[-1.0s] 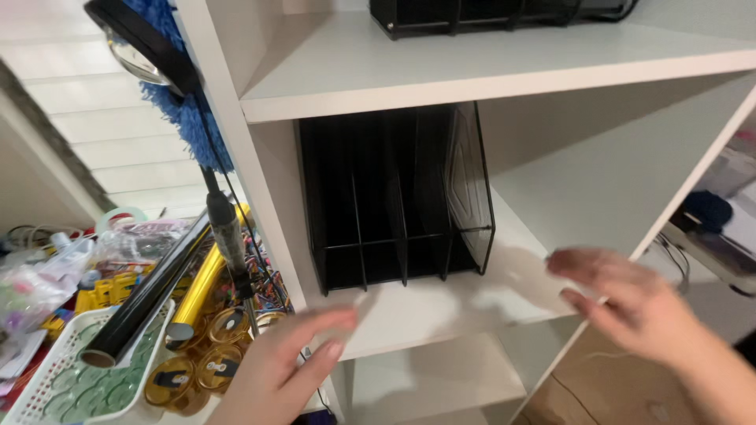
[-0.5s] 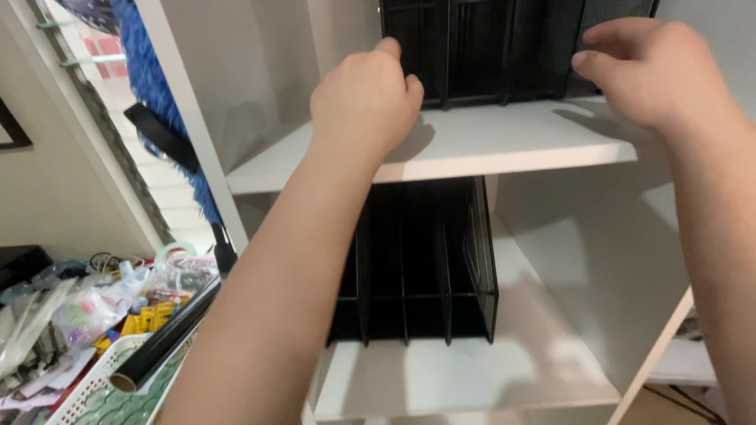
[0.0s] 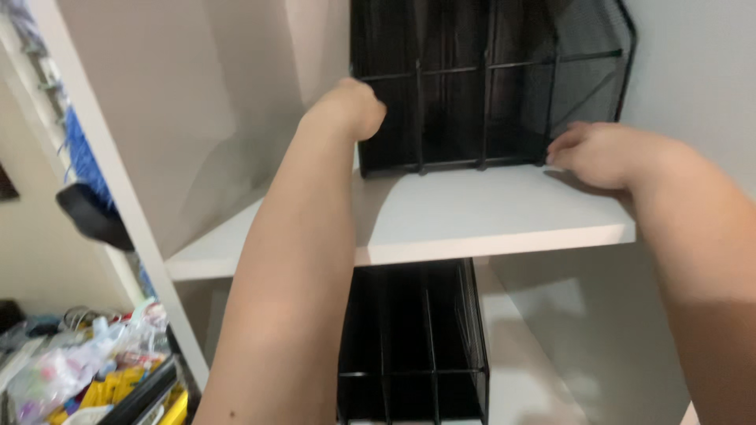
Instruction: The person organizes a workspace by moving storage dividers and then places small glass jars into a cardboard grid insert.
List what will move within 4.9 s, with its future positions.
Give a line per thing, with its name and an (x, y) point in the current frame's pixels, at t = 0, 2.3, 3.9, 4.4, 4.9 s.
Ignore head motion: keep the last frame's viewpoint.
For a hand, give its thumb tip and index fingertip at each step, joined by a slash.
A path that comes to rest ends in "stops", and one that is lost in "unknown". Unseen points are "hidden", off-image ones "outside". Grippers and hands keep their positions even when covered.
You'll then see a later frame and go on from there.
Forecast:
black mesh file organizer: (484, 83) outside outside outside outside
left hand: (349, 117)/(347, 133) outside outside unknown
right hand: (556, 156)/(549, 154) outside outside unknown

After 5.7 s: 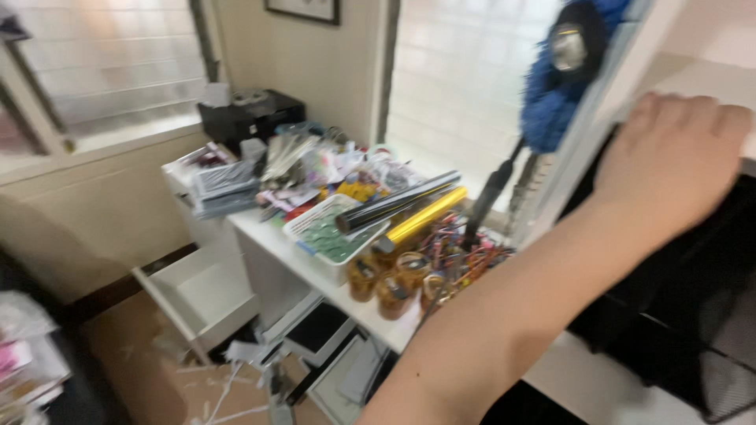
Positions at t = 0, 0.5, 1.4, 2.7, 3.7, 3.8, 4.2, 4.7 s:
left hand: (711, 146)/(710, 131) (376, 389)/(405, 393) outside outside outside outside outside outside

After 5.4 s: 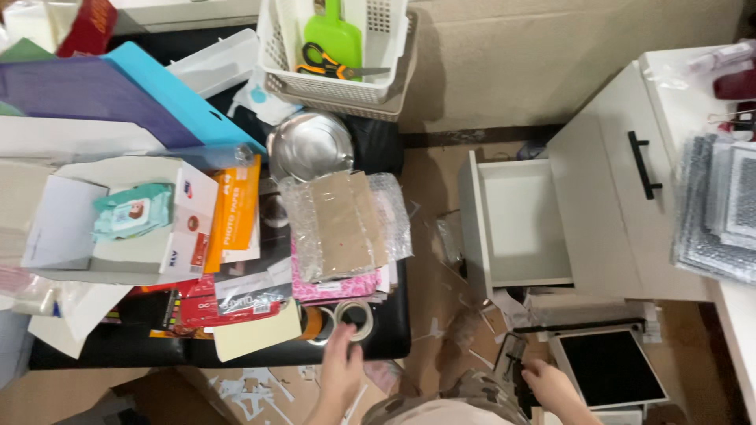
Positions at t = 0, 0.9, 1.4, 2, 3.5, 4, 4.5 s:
left hand: (356, 347)/(354, 327) (409, 379)/(407, 383) (454, 262)/(450, 260) (428, 377)/(421, 372) unknown
right hand: (527, 370)/(529, 366) (712, 332)/(707, 312) (711, 329)/(696, 313) (656, 343)/(647, 328) (475, 248)/(489, 246) (472, 252)/(471, 254) (491, 259)/(501, 264)

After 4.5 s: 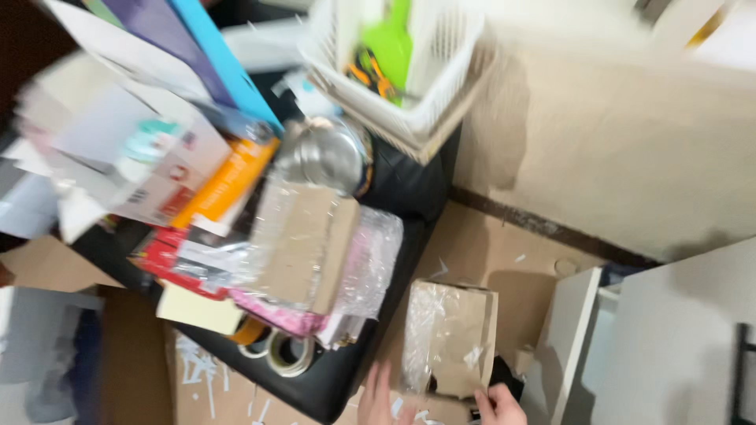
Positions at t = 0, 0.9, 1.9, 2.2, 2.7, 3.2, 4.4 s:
brown cardboard grid insert: (450, 339) (240, 401) outside outside outside hidden hidden
left hand: (414, 389)/(383, 352) (130, 354)/(220, 345) outside outside outside outside outside
right hand: (477, 391)/(486, 406) outside/(420, 386) outside outside unknown

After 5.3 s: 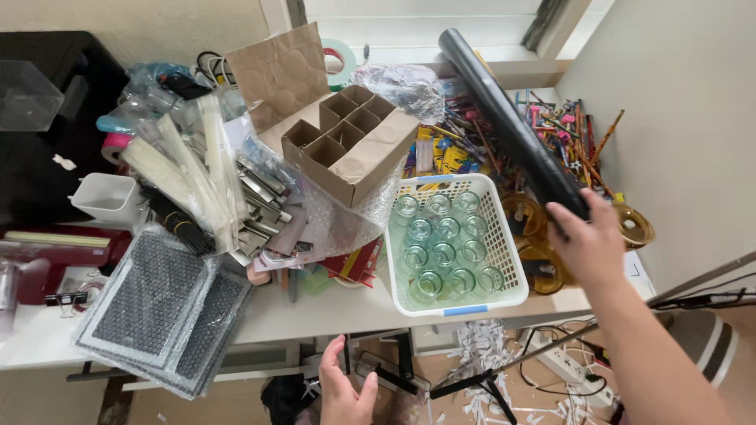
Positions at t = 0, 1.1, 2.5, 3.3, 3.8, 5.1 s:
brown cardboard grid insert: (337, 136) (337, 136) (337, 136) (337, 136) (337, 130) (372, 328)
black vinyl roll: (516, 128) (501, 120) stops
amber jar with pull-tab lid: hidden (564, 260) (592, 249) stops
red and yellow packet: (353, 262) (353, 262) (353, 262) (353, 262) (344, 265) (320, 239)
left hand: (372, 374)/(339, 343) (304, 348)/(304, 333) (410, 294)/(404, 254) (317, 309)/(315, 285) (332, 302)/(340, 296) (216, 282)/(240, 254)
right hand: (553, 223)/(551, 205) (434, 306)/(437, 291) (593, 257)/(609, 260) (490, 221)/(501, 207) (351, 151)/(396, 148) (415, 382)/(456, 343)

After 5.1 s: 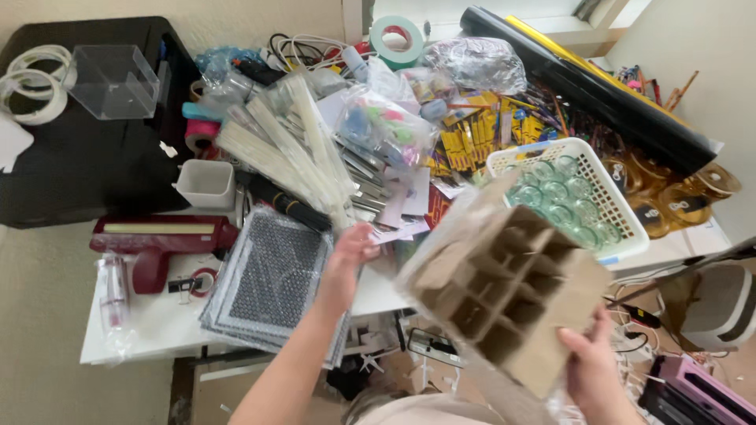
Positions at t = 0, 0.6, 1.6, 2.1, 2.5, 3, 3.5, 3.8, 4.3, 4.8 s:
brown cardboard grid insert: (510, 289) (446, 349) (437, 274) (438, 261) (438, 257) (440, 260) (449, 260) (432, 271) (432, 274) (427, 291)
left hand: (365, 254)/(372, 229) (361, 307)/(383, 276) (413, 219)/(435, 200) (413, 226)/(438, 203) (418, 231)/(435, 207) (423, 282)/(438, 261) (428, 269)/(435, 238) (398, 352)/(380, 322) (409, 313)/(379, 306) (404, 360)/(387, 334)
right hand: (562, 334)/(587, 298) (496, 368)/(513, 333) (445, 307)/(490, 318) (444, 296)/(480, 309) (454, 297)/(493, 309) (429, 316)/(477, 301) (499, 340)/(482, 336) (554, 305)/(549, 307) (551, 277)/(548, 256) (551, 284)/(562, 264)

